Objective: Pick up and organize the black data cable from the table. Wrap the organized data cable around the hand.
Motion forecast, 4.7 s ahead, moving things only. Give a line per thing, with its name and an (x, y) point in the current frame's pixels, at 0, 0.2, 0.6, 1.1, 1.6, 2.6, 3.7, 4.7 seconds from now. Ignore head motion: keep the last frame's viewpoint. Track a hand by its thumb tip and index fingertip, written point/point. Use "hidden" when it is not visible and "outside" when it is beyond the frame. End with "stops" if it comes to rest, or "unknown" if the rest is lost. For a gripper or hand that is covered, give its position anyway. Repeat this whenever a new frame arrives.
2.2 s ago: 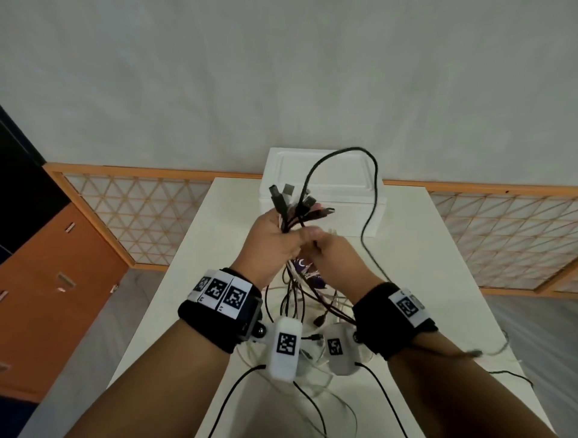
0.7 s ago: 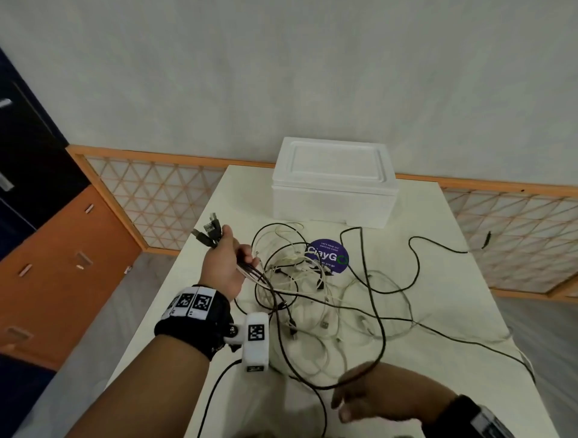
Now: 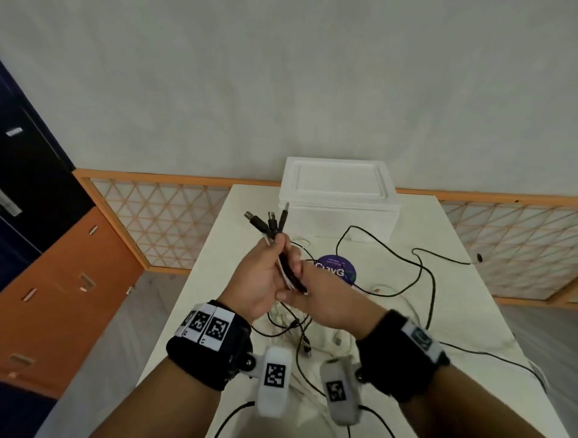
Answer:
bundle of black and white cables: (289, 271) (263, 275) (284, 294) (312, 291) (293, 302) (264, 299) (267, 301) (219, 303)
left hand: (280, 234)/(286, 246) (218, 217)/(222, 226) (273, 271)/(270, 277) (301, 290)/(300, 281) (271, 295)/(272, 281) (198, 293)/(189, 297) (207, 298)/(206, 301) (226, 256)/(220, 258)
right hand: (274, 292)/(283, 283) (290, 297)/(301, 306) (320, 300)/(338, 302) (337, 305)/(344, 304) (335, 336)/(334, 282) (352, 310)/(365, 317) (342, 330)/(349, 330) (238, 332)/(249, 264)

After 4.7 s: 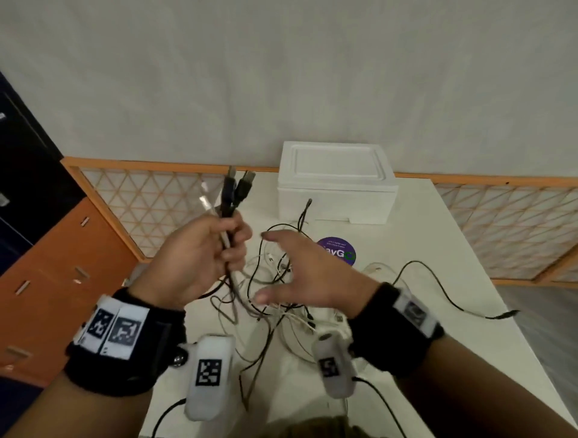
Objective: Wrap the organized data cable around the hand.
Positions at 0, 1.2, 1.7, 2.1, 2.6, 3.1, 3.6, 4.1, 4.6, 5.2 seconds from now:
bundle of black and white cables: (233, 271) (244, 226) (256, 196) (283, 241) (311, 290) (308, 335) (329, 358) (329, 358) (335, 338) (277, 326)
white data cable: (380, 282) (380, 282) (380, 282) (380, 282) (380, 282) (380, 282) (380, 282) (387, 282) (376, 257) (360, 274)
left hand: (238, 225)/(233, 227) (147, 146)/(152, 158) unknown
right hand: (252, 301)/(257, 238) (309, 293)/(310, 285) (424, 203)/(408, 186) unknown

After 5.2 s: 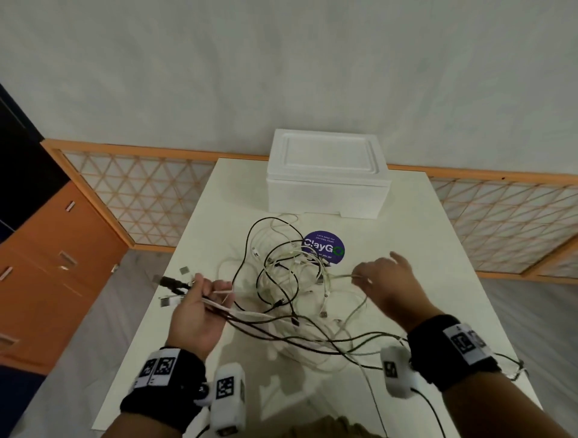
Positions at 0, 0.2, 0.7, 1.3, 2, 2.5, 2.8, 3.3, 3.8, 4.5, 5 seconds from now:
bundle of black and white cables: (257, 327) (247, 332) (241, 358) (269, 307) (267, 306) (273, 298) (261, 302) (272, 304) (236, 318) (276, 313) (261, 309)
white data cable: (343, 278) (340, 263) (359, 229) (352, 334) hidden hidden hidden hidden hidden hidden hidden
left hand: (199, 273)/(207, 294) (190, 275)/(196, 296) (217, 292)/(202, 306) (243, 244)/(255, 243) (258, 244)/(267, 242) (271, 243)/(281, 244) (245, 239)/(256, 240) (251, 238)/(258, 250) (194, 245)/(193, 267) (219, 234)/(220, 266) (188, 234)/(197, 263)
right hand: (354, 279)/(354, 280) (349, 260)/(354, 265) (369, 224)/(358, 216) (359, 320)/(352, 325) (285, 289)/(278, 287) (285, 279)/(284, 262) (291, 306)/(293, 308) (303, 287)/(299, 287) (367, 289)/(383, 293) (327, 339)/(332, 334) (433, 354)/(426, 312)

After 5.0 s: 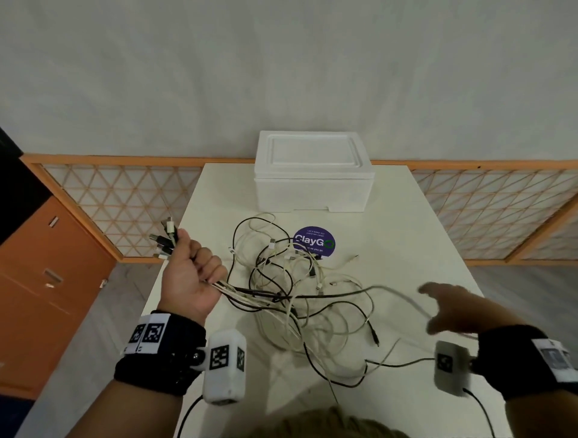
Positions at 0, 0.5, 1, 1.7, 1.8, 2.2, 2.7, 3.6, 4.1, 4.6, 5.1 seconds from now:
bundle of black and white cables: (257, 298) (295, 275) (315, 275) (298, 273) (318, 290) (282, 362) (272, 346) (266, 335) (267, 311) (243, 285) (249, 299)
left hand: (181, 229)/(191, 256) (205, 187)/(221, 222) (254, 180)/(258, 222) (100, 212)/(117, 242) (126, 243)/(140, 269) (219, 289)/(214, 314) (238, 271)/(234, 293) (269, 275)/(283, 283) (260, 248)/(265, 261) (193, 225)/(197, 244) (223, 226)/(209, 244)
right hand: (425, 330)/(416, 292) (383, 310)/(365, 302) (391, 302)/(368, 256) (472, 306)/(477, 307) (487, 293)/(502, 297) (418, 318)/(405, 298) (341, 295)/(341, 299) (277, 279)/(283, 291) (307, 269)/(307, 278) (314, 278)/(312, 283) (318, 233)/(316, 239)

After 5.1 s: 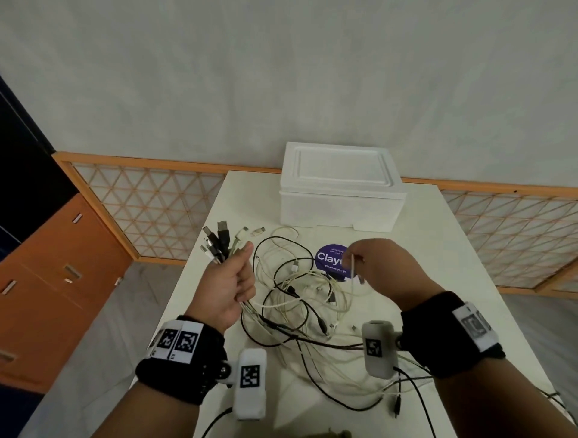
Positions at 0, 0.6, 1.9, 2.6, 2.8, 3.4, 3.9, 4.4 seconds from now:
bundle of black and white cables: (275, 330) (280, 300) (285, 364) (282, 371) (279, 377) (265, 327) (289, 380) (286, 392)
left hand: (251, 246)/(237, 267) (204, 235)/(204, 265) (287, 317)/(291, 338) (270, 333)/(280, 330) (275, 327)/(281, 334) (253, 269)/(261, 306) (192, 329)/(190, 352) (229, 330)/(218, 351)
right hand: (351, 261)/(347, 266) (321, 312)/(334, 315) (246, 333)/(239, 268) (240, 325)/(245, 324) (247, 319)/(248, 318) (252, 348)/(258, 317) (373, 365)/(399, 396) (373, 337)/(376, 337)

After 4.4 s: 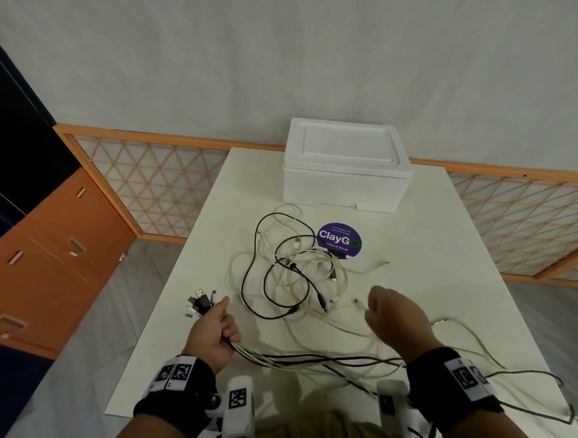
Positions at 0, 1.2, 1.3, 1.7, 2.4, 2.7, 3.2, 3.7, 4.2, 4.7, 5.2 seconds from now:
bundle of black and white cables: (284, 359) (285, 317) (294, 321) (277, 305) (305, 284) (300, 279) (309, 280) (310, 277) (308, 277) (250, 277) (274, 282)
black data cable: (278, 269) (304, 292) (308, 295) (293, 247) (337, 257) (314, 253) (333, 270) (329, 249) (319, 259) (353, 261) (307, 282)
tangle of white cables: (305, 275) (302, 265) (307, 262) (304, 209) stops
left hand: (230, 300)/(219, 319) (291, 252)/(296, 252) (310, 270)/(311, 268) (262, 246)/(278, 250) (301, 229)/(307, 229) (292, 225)/(300, 226) (304, 225)/(308, 225) (314, 224)/(322, 229) (313, 228)/(313, 238) (209, 216)/(202, 242) (198, 215)/(192, 237)
right hand: (372, 310)/(374, 310) (334, 258)/(342, 274) (303, 242)/(314, 269) (292, 238)/(282, 239) (346, 261)/(337, 253) (317, 251)/(311, 258) (346, 275)/(343, 258) (326, 249)/(331, 261) (315, 259)/(323, 274) (415, 245)/(422, 266) (339, 291)/(340, 286)

